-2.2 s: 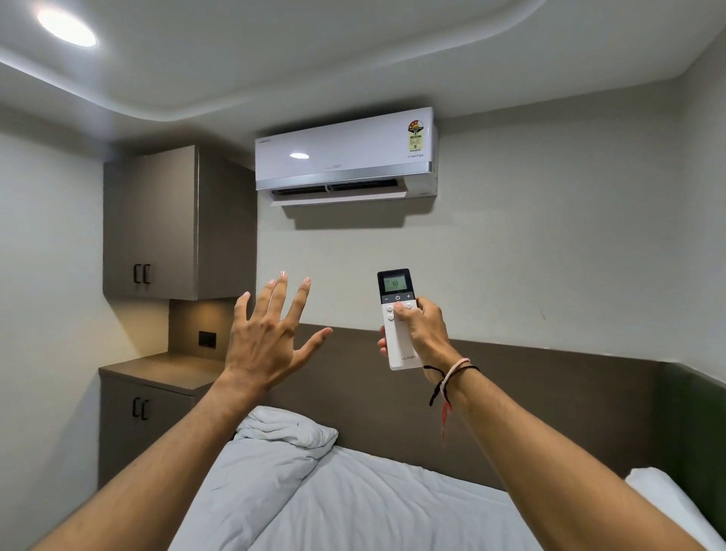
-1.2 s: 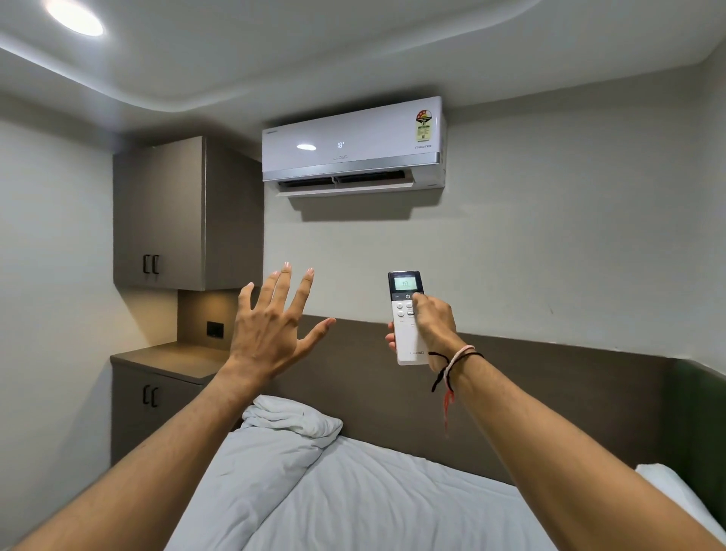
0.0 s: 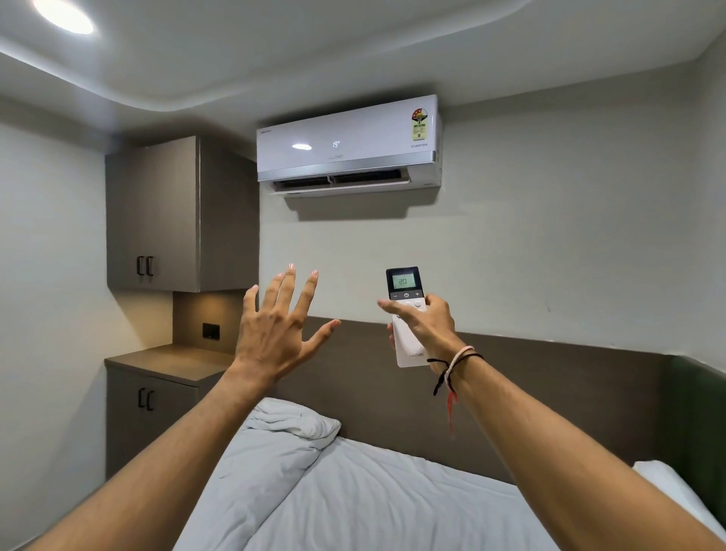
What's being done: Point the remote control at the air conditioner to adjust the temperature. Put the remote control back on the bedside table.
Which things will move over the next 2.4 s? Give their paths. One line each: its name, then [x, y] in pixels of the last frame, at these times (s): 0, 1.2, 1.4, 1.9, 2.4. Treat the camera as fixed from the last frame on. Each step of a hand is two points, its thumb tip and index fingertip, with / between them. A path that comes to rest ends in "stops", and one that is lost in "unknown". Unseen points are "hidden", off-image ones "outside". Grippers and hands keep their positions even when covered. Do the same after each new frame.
white remote control with black display: [408, 317] [525, 408] [581, 496] outside outside
left hand: [336, 320]/[311, 275] [458, 404]/[431, 356] [516, 491]/[485, 438] outside outside
right hand: [379, 305]/[404, 309] [501, 398]/[523, 394] [555, 487]/[579, 485] outside outside

